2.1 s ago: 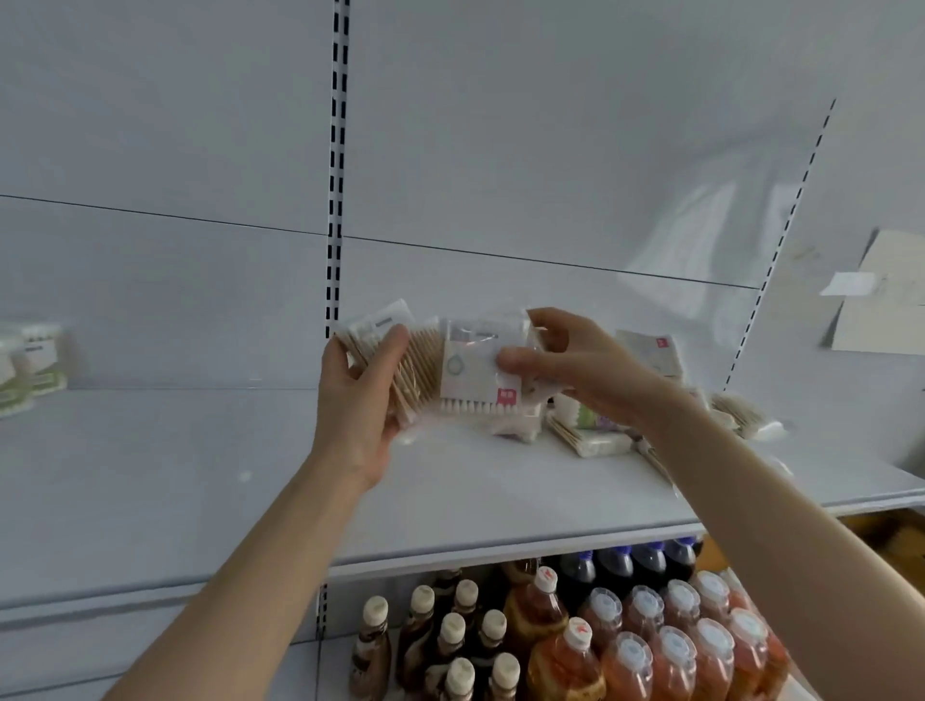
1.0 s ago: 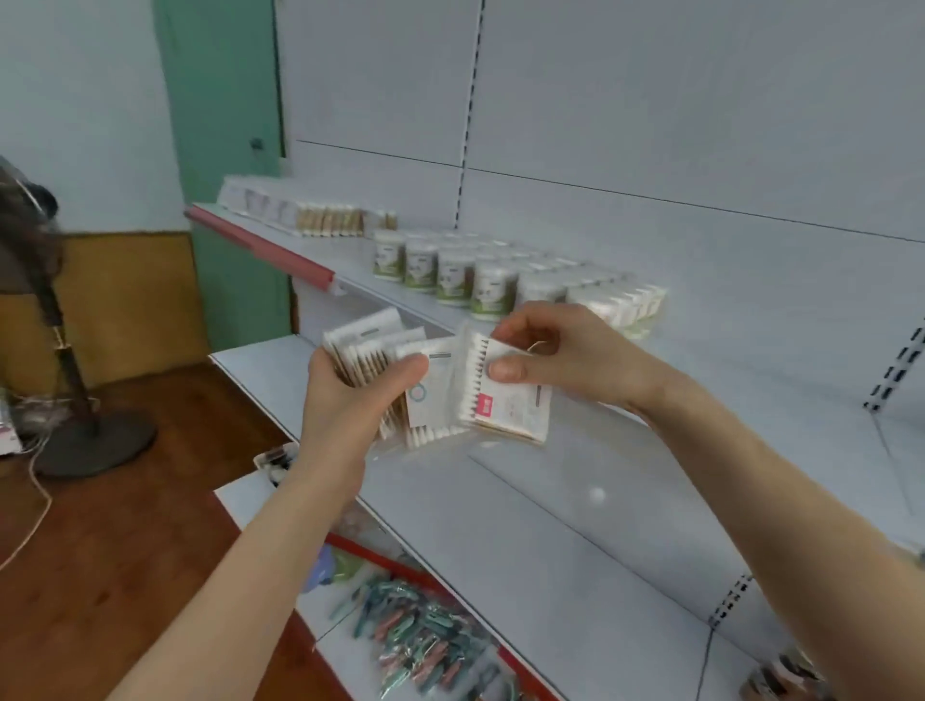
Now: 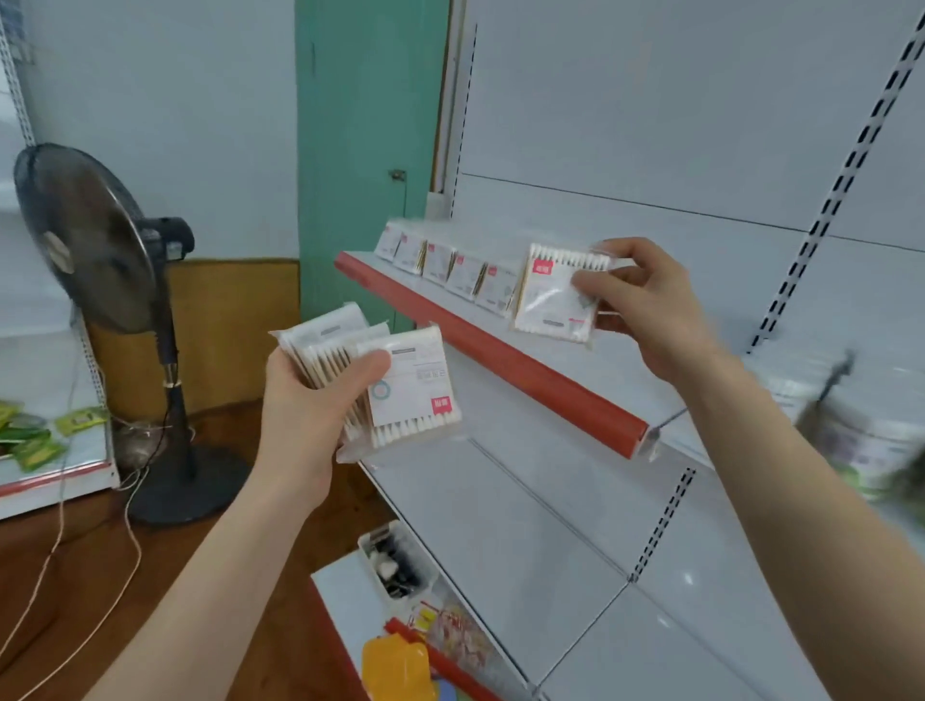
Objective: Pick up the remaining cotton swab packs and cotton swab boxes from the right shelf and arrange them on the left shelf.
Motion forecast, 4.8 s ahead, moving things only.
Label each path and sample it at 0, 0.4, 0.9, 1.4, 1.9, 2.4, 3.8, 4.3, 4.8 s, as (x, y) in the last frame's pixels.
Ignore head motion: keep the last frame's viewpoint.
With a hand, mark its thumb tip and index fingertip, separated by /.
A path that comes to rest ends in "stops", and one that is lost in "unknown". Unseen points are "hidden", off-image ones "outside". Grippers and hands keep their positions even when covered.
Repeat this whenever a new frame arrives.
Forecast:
cotton swab pack with white label: (559, 292) (596, 263) (590, 298) (595, 299) (564, 282) hidden hidden hidden hidden
cotton swab pack with white label: (409, 386) (407, 300) (431, 267) (440, 266) (453, 261) (493, 262) (583, 298) (521, 240) hidden
cotton swab pack with white label: (344, 373) (375, 288) (409, 254) (416, 253) (429, 249) (458, 259) (454, 264) (489, 259) (506, 263)
cotton swab pack with white label: (321, 338) (360, 262) (401, 234) (412, 231) (425, 226) (449, 227) (441, 230) (468, 226) (469, 242)
left hand: (387, 361)/(349, 325) (391, 276)/(372, 260) (422, 251)/(417, 239) (431, 250)/(426, 240) (441, 242)/(444, 234) (459, 239)/(465, 232) (450, 247)/(451, 234) (475, 226)/(485, 228) (478, 231)/(485, 236)
right hand: (580, 280)/(591, 258) (609, 257)/(621, 240) (600, 290)/(610, 281) (606, 291)/(620, 283) (592, 239)/(599, 237) (504, 260)/(496, 246) (592, 284)/(616, 269) (488, 258)/(505, 260) (472, 289)/(508, 248)

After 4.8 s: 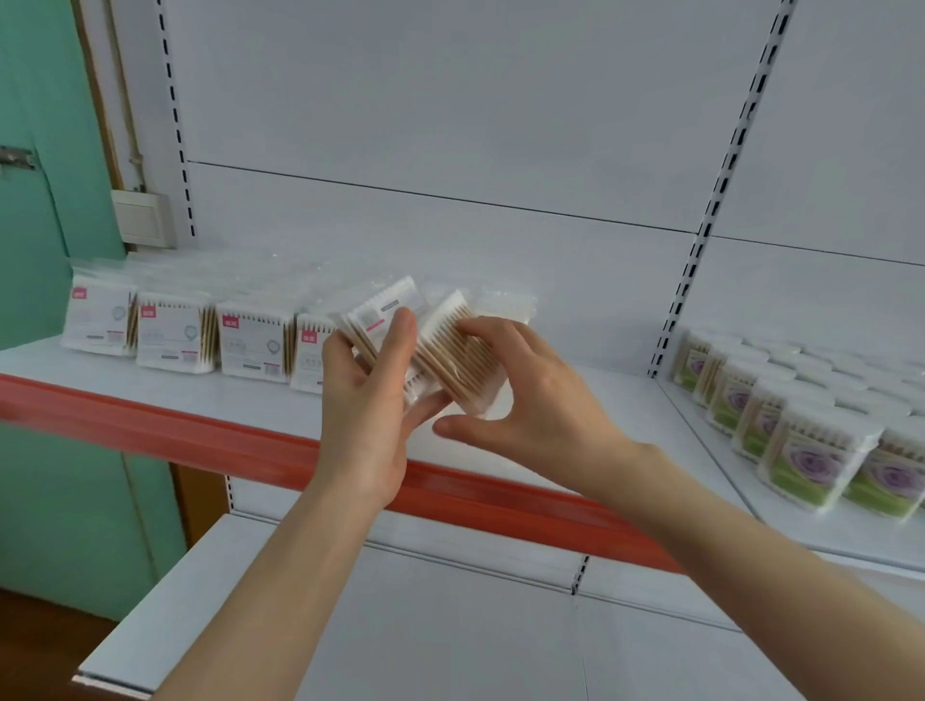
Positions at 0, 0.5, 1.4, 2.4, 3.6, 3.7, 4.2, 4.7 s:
cotton swab pack with white label: (462, 351) (493, 366) (491, 346) (502, 327) hidden hidden hidden hidden
cotton swab pack with white label: (383, 330) (407, 334) (374, 373) (490, 398) (480, 362) (478, 365) (585, 403) hidden
left hand: (409, 311)/(400, 308) (455, 340)/(418, 324) (380, 377)/(369, 353) (468, 396)/(459, 357) (475, 457)/(465, 470) (474, 460)/(463, 473) outside outside
right hand: (431, 420)/(452, 324) (504, 348)/(509, 344) (498, 328)/(517, 306) (519, 399)/(518, 335) (488, 373)/(513, 376) (505, 367)/(534, 372) outside outside

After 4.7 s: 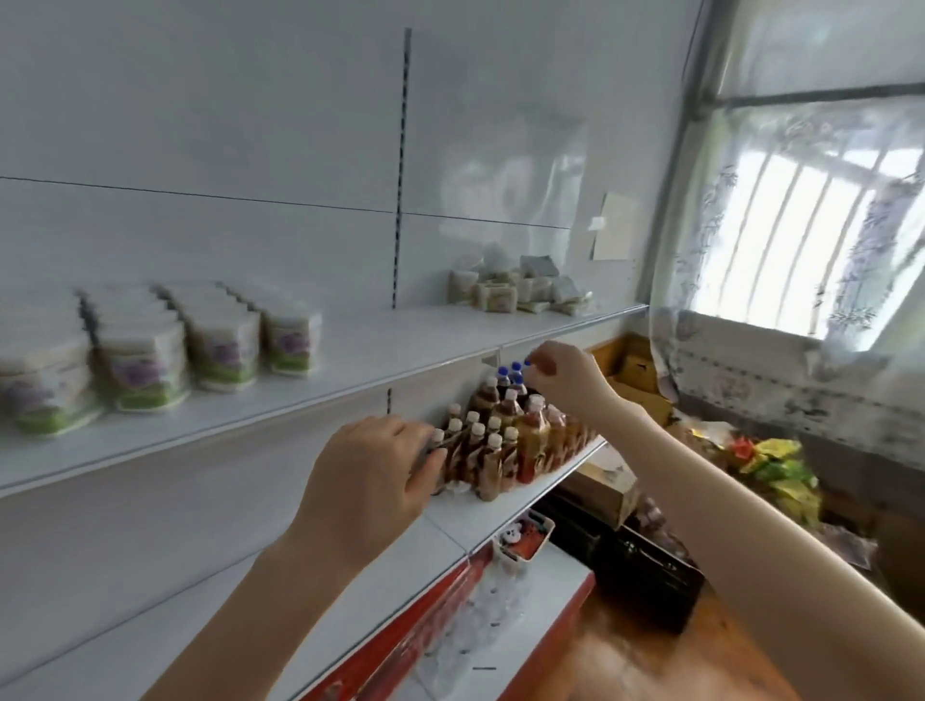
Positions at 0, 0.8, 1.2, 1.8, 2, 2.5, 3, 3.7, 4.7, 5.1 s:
cotton swab box with green and purple label: (496, 296) (496, 296) (502, 297) (501, 281) (492, 293) (402, 384) (374, 383) (365, 318) (359, 319) (382, 312)
cotton swab box with green and purple label: (535, 289) (535, 289) (534, 290) (528, 267) (511, 276) (407, 335) (359, 329) (299, 305) (291, 302) (288, 299)
left hand: (441, 451)/(428, 456) (542, 297)/(531, 282) (511, 298)/(498, 274) (522, 272)/(508, 275) (515, 283)/(499, 285) (438, 355)/(405, 368) (432, 357)/(360, 373) (402, 296)/(363, 301) (365, 309)/(372, 301) (385, 304)/(384, 302)
right hand: (525, 366)/(528, 363) (568, 295)/(569, 289) (539, 285)/(532, 268) (540, 261)/(535, 266) (531, 264)/(515, 271) (421, 303)/(414, 324) (322, 286)/(345, 304) (305, 296)/(290, 279) (307, 288)/(285, 267) (368, 249)/(360, 259)

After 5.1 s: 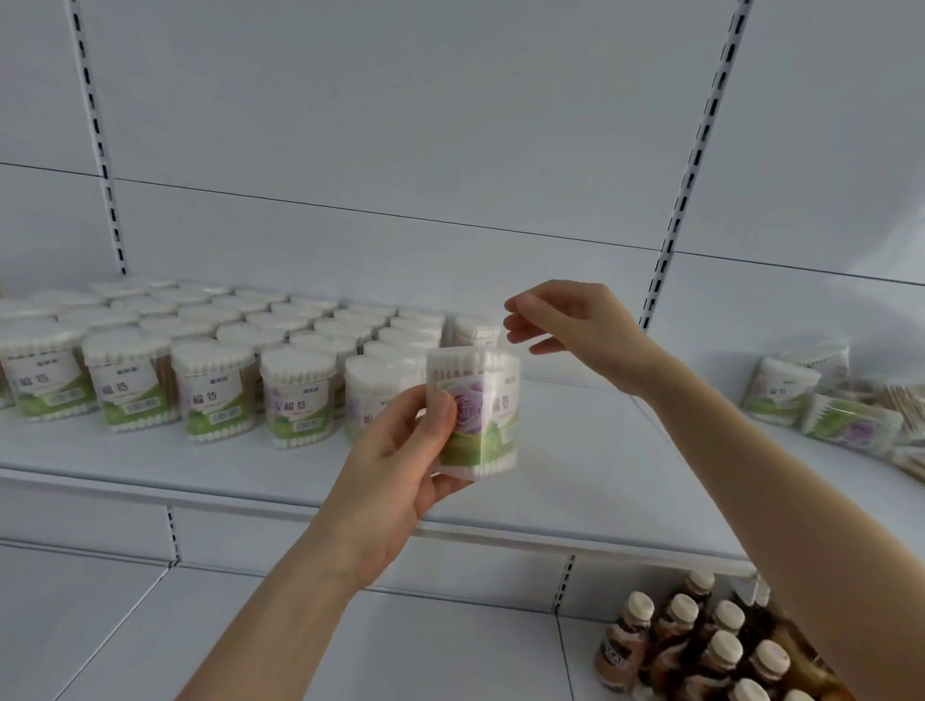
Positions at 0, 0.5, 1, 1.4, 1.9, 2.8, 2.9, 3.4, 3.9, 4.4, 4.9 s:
cotton swab box with green and purple label: (473, 412) (527, 411) (479, 370) (471, 359) (473, 359) (473, 359) (473, 359) (473, 359) (473, 359) (473, 359) hidden
cotton swab box with green and purple label: (850, 423) (850, 423) (850, 423) (850, 423) (850, 423) (833, 421) (837, 426) (756, 419) (655, 420) (514, 463) (432, 480)
cotton swab box with green and purple label: (779, 390) (779, 390) (779, 390) (779, 390) (779, 390) (779, 390) (779, 390) (779, 390) (780, 390) (558, 366) (466, 376)
left hand: (446, 404)/(479, 396) (552, 420)/(521, 392) (541, 484)/(519, 484) (544, 482)/(516, 498) (539, 465)/(519, 484) (865, 454)/(824, 414) (850, 450)/(811, 398) (817, 457)/(780, 396) (734, 461)/(696, 408) (593, 529)/(518, 458) (464, 549)/(407, 469)
right hand: (518, 300)/(504, 313) (532, 388)/(527, 373) (483, 362)/(485, 343) (479, 349)/(477, 334) (552, 360)/(554, 344) (857, 425)/(859, 407) (866, 423)/(859, 402) (806, 361)/(803, 356) (773, 364)/(779, 359) (552, 346)/(556, 323) (460, 361)/(469, 343)

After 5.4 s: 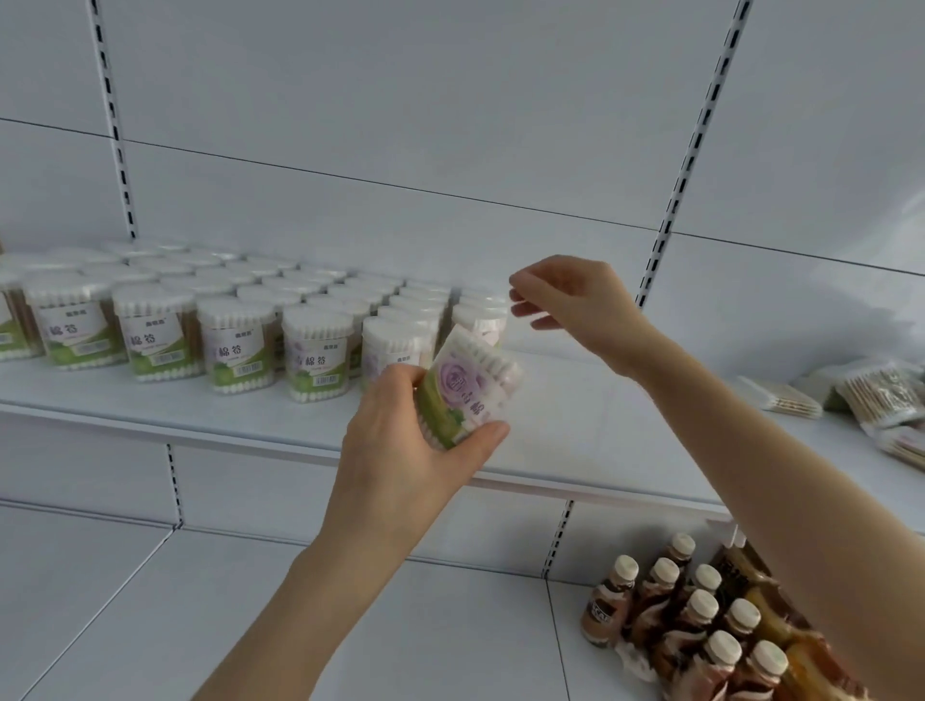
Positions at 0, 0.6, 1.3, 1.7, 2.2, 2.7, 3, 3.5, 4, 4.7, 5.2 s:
cotton swab box with green and purple label: (465, 389) (494, 355) (473, 355) (455, 350) (455, 350) (455, 350) (455, 350) (455, 350) (455, 350) hidden hidden
cotton swab pack with white label: (882, 393) (882, 393) (882, 393) (882, 393) (866, 396) (883, 384) (882, 393) (821, 381) (699, 384) (505, 381) (485, 400)
cotton swab pack with white label: (905, 445) (905, 445) (905, 445) (905, 445) (905, 445) (905, 445) (905, 445) (895, 411) (748, 386) (557, 367) (542, 387)
left hand: (509, 430)/(443, 380) (514, 458)/(482, 467) (510, 458)/(477, 469) (642, 441)/(606, 435) (858, 443)/(815, 430) (905, 400)/(837, 342) (880, 376)/(869, 358) (814, 351)/(809, 340) (728, 377)/(677, 352) (577, 364)/(502, 340) (543, 394)/(492, 356)
right hand: (513, 281)/(510, 291) (485, 339)/(500, 319) (453, 331)/(478, 309) (641, 347)/(640, 346) (864, 366)/(866, 350) (908, 365)/(912, 344) (923, 422)/(910, 398) (910, 400)/(908, 358) (761, 363)/(755, 349) (581, 349)/(584, 367) (565, 364)/(553, 312)

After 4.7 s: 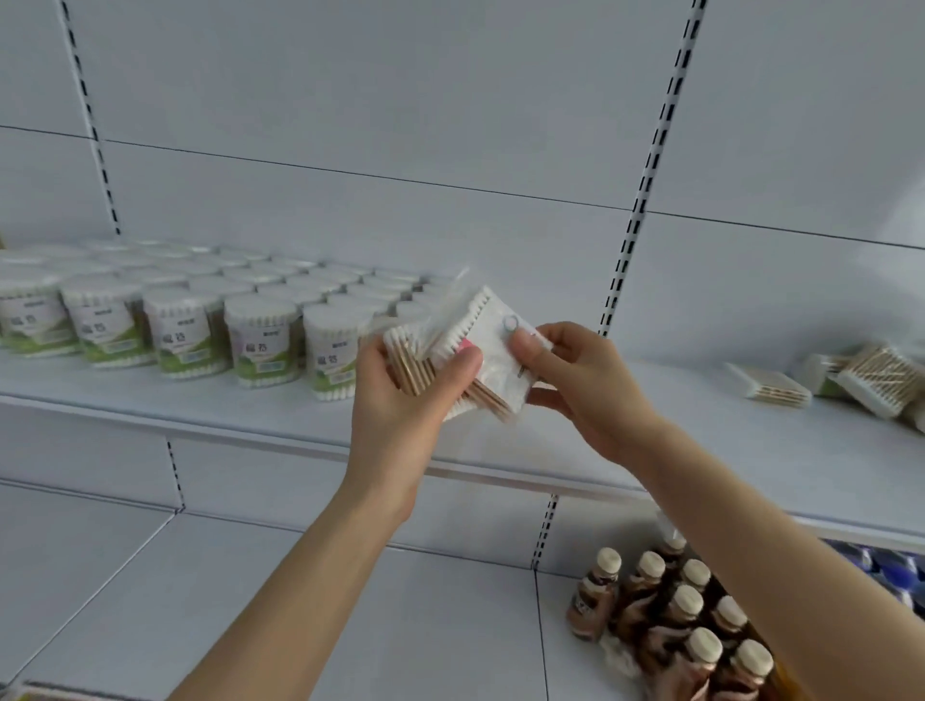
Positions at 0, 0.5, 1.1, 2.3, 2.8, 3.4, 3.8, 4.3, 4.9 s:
cotton swab pack with white label: (415, 364) (360, 388) outside outside outside outside outside outside hidden
cotton swab pack with white label: (487, 351) (457, 372) (125, 366) outside outside hidden hidden hidden hidden
left hand: (482, 346)/(431, 325) (438, 376)/(405, 340) outside outside outside outside outside outside outside
right hand: (507, 332)/(516, 351) (472, 346)/(470, 293) (158, 329)/(167, 318) outside outside outside outside outside (148, 320)/(183, 335)

